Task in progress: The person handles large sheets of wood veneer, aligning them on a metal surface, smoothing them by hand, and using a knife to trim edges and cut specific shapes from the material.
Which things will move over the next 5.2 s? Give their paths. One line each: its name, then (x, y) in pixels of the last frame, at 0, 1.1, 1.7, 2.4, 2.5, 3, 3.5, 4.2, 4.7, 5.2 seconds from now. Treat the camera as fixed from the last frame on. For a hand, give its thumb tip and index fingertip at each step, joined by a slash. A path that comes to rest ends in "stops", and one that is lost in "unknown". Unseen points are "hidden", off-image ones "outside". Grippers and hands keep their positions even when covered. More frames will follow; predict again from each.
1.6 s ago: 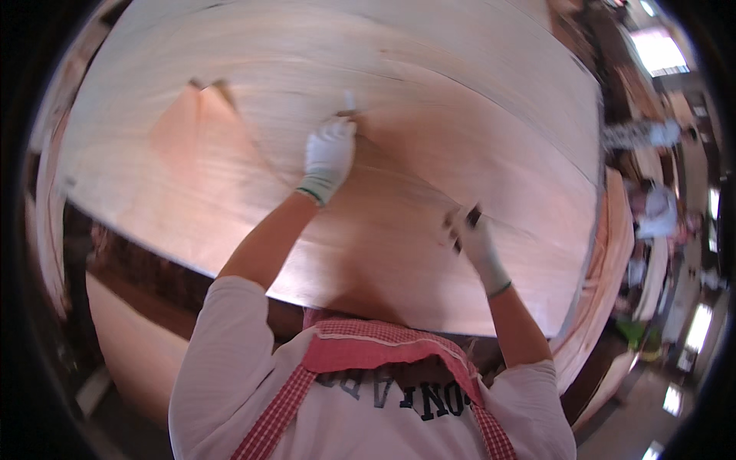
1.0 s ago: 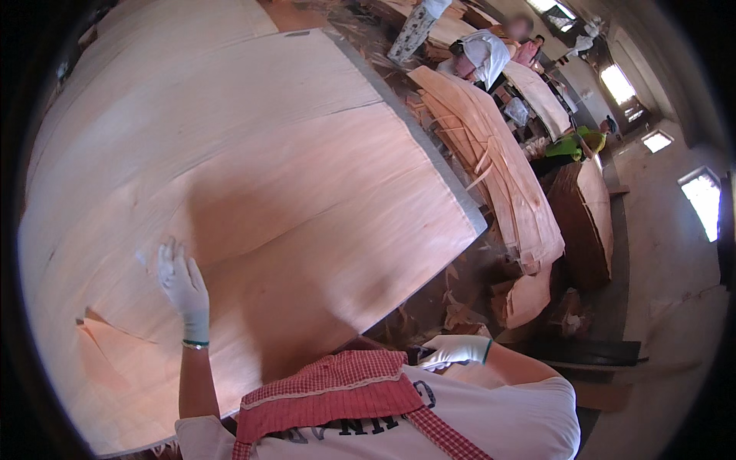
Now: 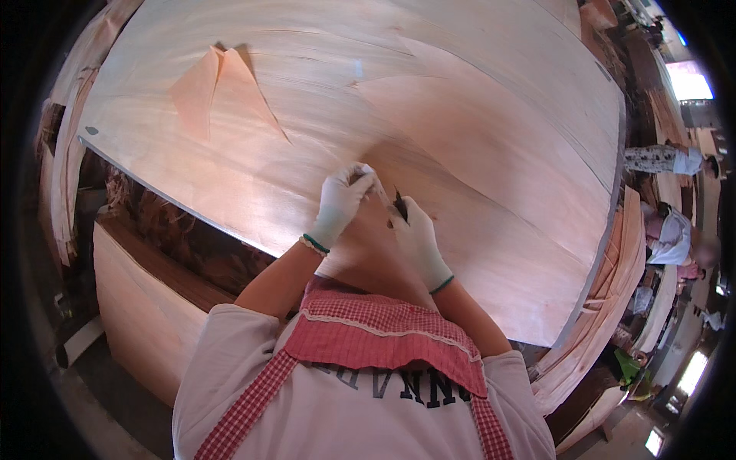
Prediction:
black utility knife: (400, 206) (411, 129) (435, 124) (618, 360) (613, 405) (464, 381) (517, 378) (588, 358) (598, 344) (666, 282)
orange veneer strip with a knot: hidden hidden hidden hidden hidden hidden hidden hidden (616, 320) (680, 278)
short white tape strip: (381, 190) (364, 100) (418, 125) (432, 176) (423, 172) (438, 176) stops
left hand: (372, 174)/(374, 174) (356, 86)/(358, 78) (369, 116)/(375, 98) (420, 173)/(436, 155) (422, 169)/(433, 150) (530, 333)/(541, 324) (575, 346)/(581, 342) (594, 316)/(595, 311) (607, 316)/(606, 312) (658, 260)/(653, 262)
right hand: (394, 208)/(396, 211) (396, 118)/(398, 132) (416, 126)/(425, 146) (640, 358)/(627, 351) (632, 402)/(623, 396) (467, 378)/(460, 376) (519, 376)/(516, 374) (586, 357)/(588, 356) (598, 344)/(596, 343) (663, 281)/(662, 278)

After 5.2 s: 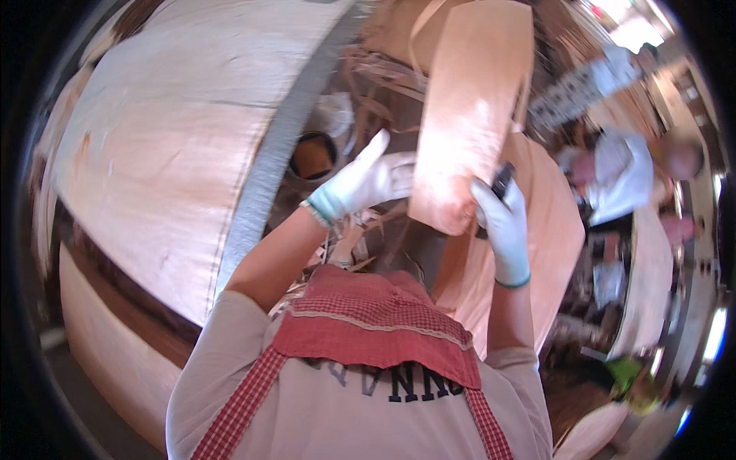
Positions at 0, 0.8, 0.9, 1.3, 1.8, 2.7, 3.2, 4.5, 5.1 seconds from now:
black utility knife: (500, 184) (352, 36) (327, 4) (301, 73) (306, 83) (249, 95) (250, 119) (291, 54) (170, 19)
orange veneer strip with a knot: (474, 109) outside outside (230, 60) (236, 90) (250, 96) stops
curved veneer offcut: hidden hidden hidden hidden hidden hidden hidden (226, 64) (180, 55)
left hand: (384, 129)/(429, 158) outside outside (202, 86)/(203, 90) (219, 115)/(215, 120) (195, 106)/(195, 98) (206, 100)/(198, 93) (217, 104)/(217, 104) (237, 103)/(232, 103)
right hand: (477, 183)/(477, 178) (348, 5)/(335, 12) outside (284, 69)/(287, 71) (293, 89)/(302, 93) (247, 101)/(259, 98) (252, 123)/(260, 120) (287, 68)/(296, 59) (168, 31)/(172, 29)

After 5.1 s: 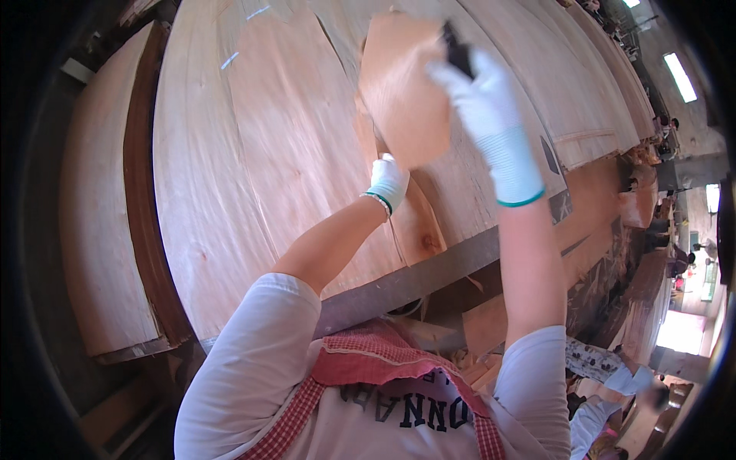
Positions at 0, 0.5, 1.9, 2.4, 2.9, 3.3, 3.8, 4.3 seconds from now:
black utility knife: (458, 53) hidden (479, 342) (466, 341) (482, 383) (497, 365) (489, 365) (480, 366)
curved veneer offcut: (405, 86) (611, 274) hidden hidden hidden hidden hidden hidden
long white tape strip: hidden hidden hidden hidden hidden (489, 339) (526, 360) (484, 350)
left hand: (392, 178)/(388, 166) (394, 176)/(388, 163) (438, 343)/(437, 335) (380, 318)/(374, 316) (453, 285)/(451, 275) (494, 368)/(489, 364) (456, 346)/(445, 347) (480, 373)/(476, 370)
right hand: (436, 72)/(442, 68) (578, 329)/(575, 325) (472, 339)/(468, 345) (460, 339)/(457, 343) (478, 379)/(474, 381) (496, 365)/(496, 358) (548, 362)/(552, 354) (478, 369)/(479, 362)

